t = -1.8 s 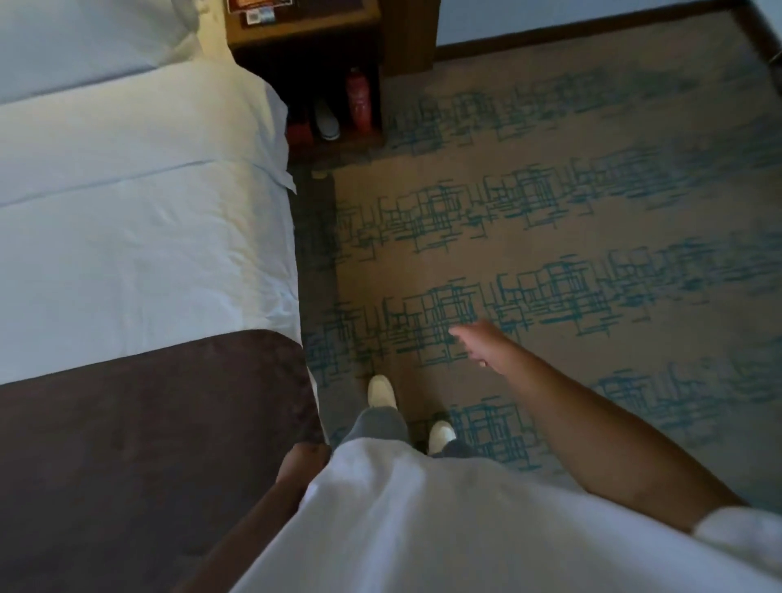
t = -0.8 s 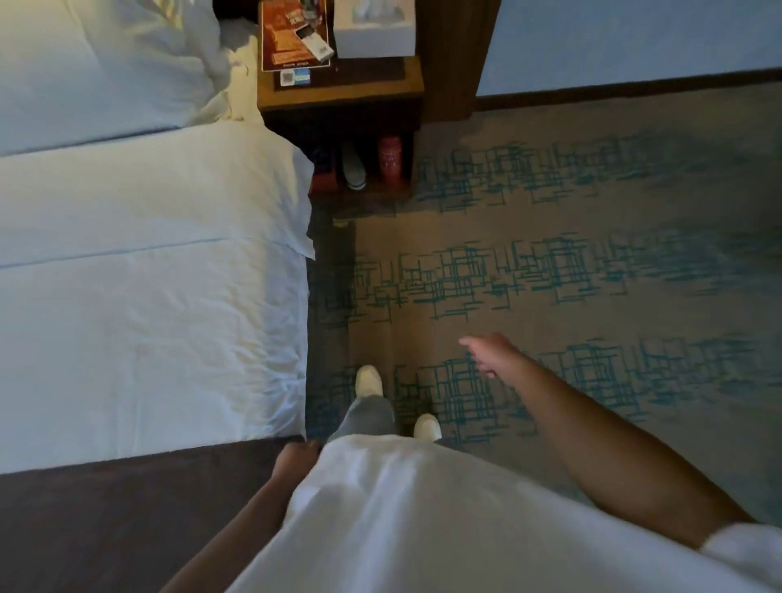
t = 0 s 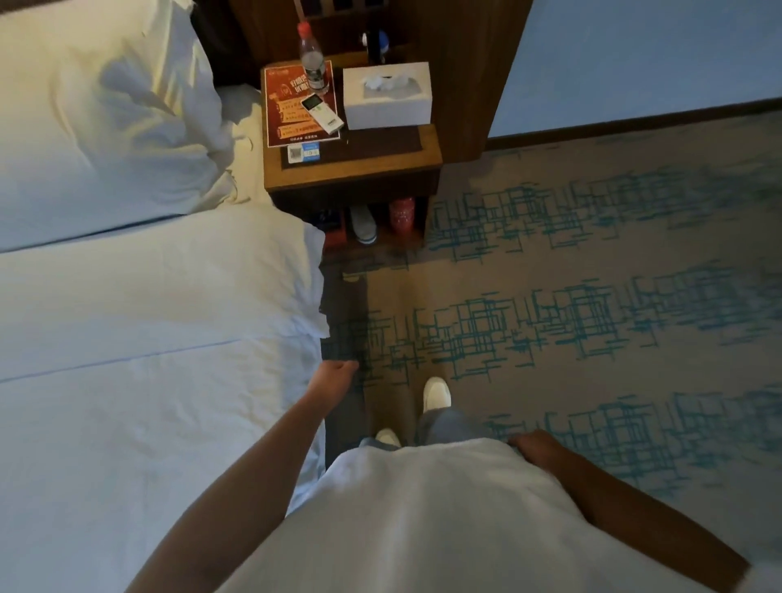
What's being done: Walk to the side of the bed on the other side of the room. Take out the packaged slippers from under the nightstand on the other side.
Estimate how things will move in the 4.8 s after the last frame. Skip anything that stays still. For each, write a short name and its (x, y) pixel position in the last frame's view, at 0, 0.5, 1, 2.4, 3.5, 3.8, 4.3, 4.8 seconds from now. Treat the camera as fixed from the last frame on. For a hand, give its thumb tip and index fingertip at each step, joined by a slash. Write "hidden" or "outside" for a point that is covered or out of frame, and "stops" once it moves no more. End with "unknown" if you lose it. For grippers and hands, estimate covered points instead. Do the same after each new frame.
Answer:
left hand: (352, 366)/(355, 386) (329, 363)/(331, 380) (328, 308)/(326, 322) (355, 269)/(351, 273) (377, 313)/(356, 315) (384, 316)/(357, 316) (387, 318)/(356, 315) (387, 322)/(363, 327)
right hand: (508, 447)/(513, 461) (449, 271)/(457, 278) (425, 285)/(434, 289) (409, 236)/(411, 238) (370, 250)/(359, 234) (367, 248)/(357, 228) (380, 255)/(372, 245) (382, 254)/(375, 245)

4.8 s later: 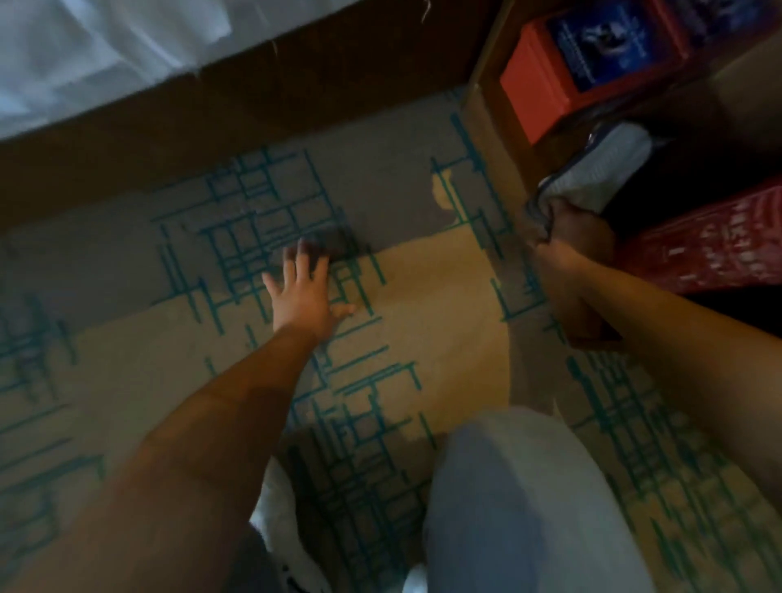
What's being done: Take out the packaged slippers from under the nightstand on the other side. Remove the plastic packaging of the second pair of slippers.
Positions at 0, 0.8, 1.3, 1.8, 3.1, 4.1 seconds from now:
white slipper with grey trim: (593, 175) (539, 184) (287, 240) (148, 256) (59, 302) (65, 290)
clear plastic wrapper: (590, 175) (529, 191) (276, 237) (139, 244) (45, 316) (60, 303)
left hand: (357, 311)/(328, 254) (208, 374)/(159, 315) (170, 361)/(164, 314) (63, 299)/outside outside outside
right hand: (530, 246)/(548, 221) (502, 244)/(506, 217) (282, 266)/(241, 217) (47, 245)/(37, 210) outside (44, 191)/(65, 178)

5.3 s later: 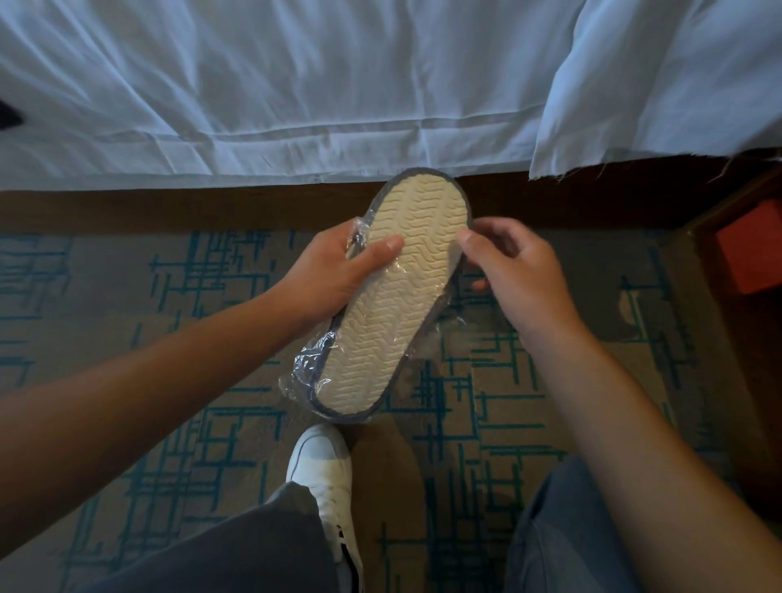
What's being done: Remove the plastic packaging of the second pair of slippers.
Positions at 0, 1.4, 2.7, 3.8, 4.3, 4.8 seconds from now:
white slipper with grey trim: (391, 291) (497, 207) (438, 256) (390, 243) (392, 282) (385, 286)
clear plastic wrapper: (370, 320) (345, 362) (367, 297) (503, 294) (560, 310) (568, 301)
left hand: (397, 241)/(400, 243) (383, 304)/(382, 300) (367, 179)/(379, 181) (362, 205)/(370, 203) (369, 240)/(377, 238) (368, 245)/(373, 245)
right hand: (464, 231)/(463, 228) (497, 219)/(501, 211) (448, 233)/(439, 223) (500, 256)/(509, 218) (574, 280)/(574, 276) (552, 341)/(548, 338)

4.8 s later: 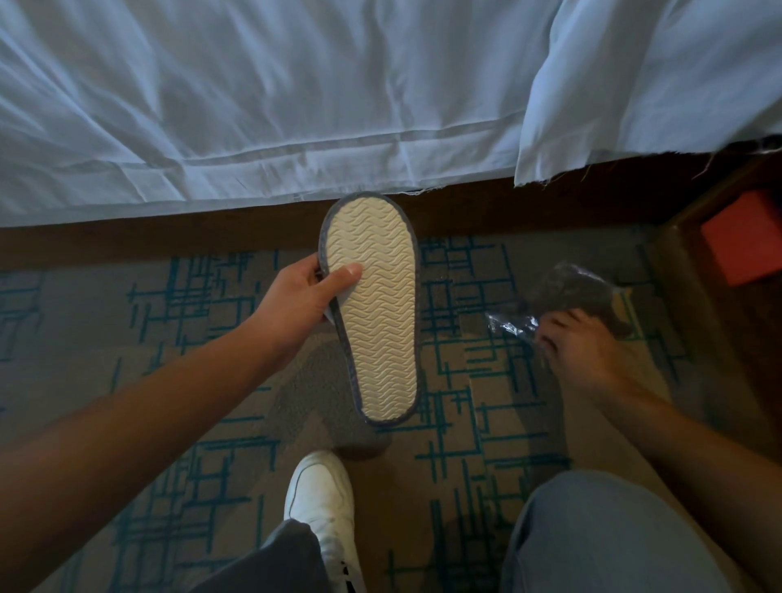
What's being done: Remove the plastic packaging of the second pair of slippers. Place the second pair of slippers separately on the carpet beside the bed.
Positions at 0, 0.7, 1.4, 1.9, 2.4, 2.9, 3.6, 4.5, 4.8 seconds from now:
white slipper with grey trim: (374, 306) (363, 310) (300, 311) (250, 335) (260, 343) (333, 327) (366, 386) (361, 393) (368, 387)
white slipper with grey trim: hidden hidden (263, 332) (221, 351) (254, 377) (219, 379) (251, 376) (250, 380) (240, 376)
clear plastic wrapper: (562, 306) (575, 325) (566, 338) stops
left hand: (354, 265)/(359, 264) (344, 270)/(349, 269) (278, 256)/(285, 247) (217, 256)/(262, 260) (179, 299)/(227, 305) (135, 352)/(148, 355) (203, 405)/(181, 406) (250, 413)/(257, 363) (248, 410)/(239, 361)
right hand: (549, 347)/(545, 344) (536, 350)/(537, 342) (279, 331)/(313, 243) (199, 382)/(242, 261) (237, 368)/(243, 302) (337, 313)/(338, 311) (378, 395)/(392, 378) (372, 419)/(330, 388) (375, 420)/(340, 377)

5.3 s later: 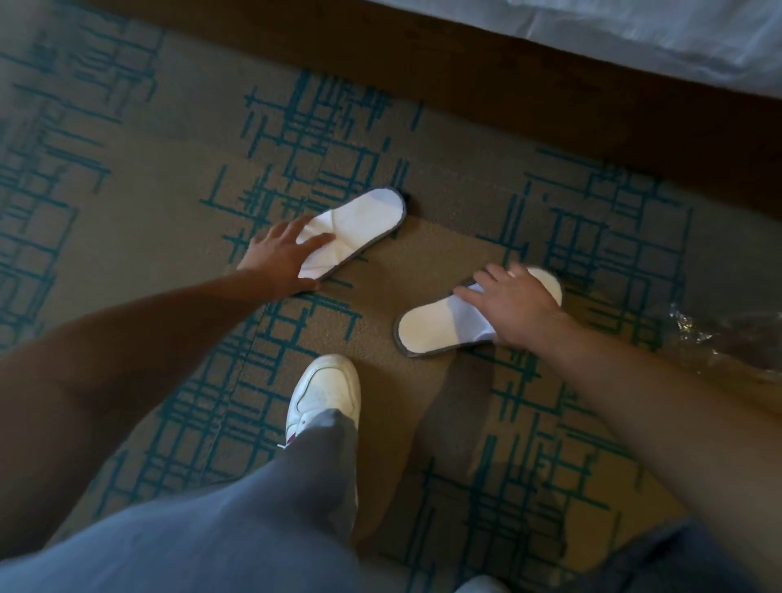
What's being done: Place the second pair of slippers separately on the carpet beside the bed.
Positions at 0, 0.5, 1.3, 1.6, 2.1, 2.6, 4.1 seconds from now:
white slipper with grey trim: (478, 313) (498, 325) (441, 308) (429, 269) (416, 209) (412, 211) (408, 245)
white slipper with grey trim: (338, 236) (338, 233) (333, 235) (335, 228) (335, 192) (353, 204) (358, 226)
left hand: (319, 288)/(329, 230) (345, 288)/(329, 235) (331, 295)/(311, 241) (322, 313)/(316, 244) (332, 271)/(319, 209) (330, 283)/(331, 219) (335, 296)/(335, 234)
right hand: (490, 338)/(457, 279) (465, 329)/(529, 302) (430, 393)/(427, 313) (423, 359)/(415, 291) (414, 288)/(405, 236) (391, 294)/(386, 226) (381, 315)/(384, 269)

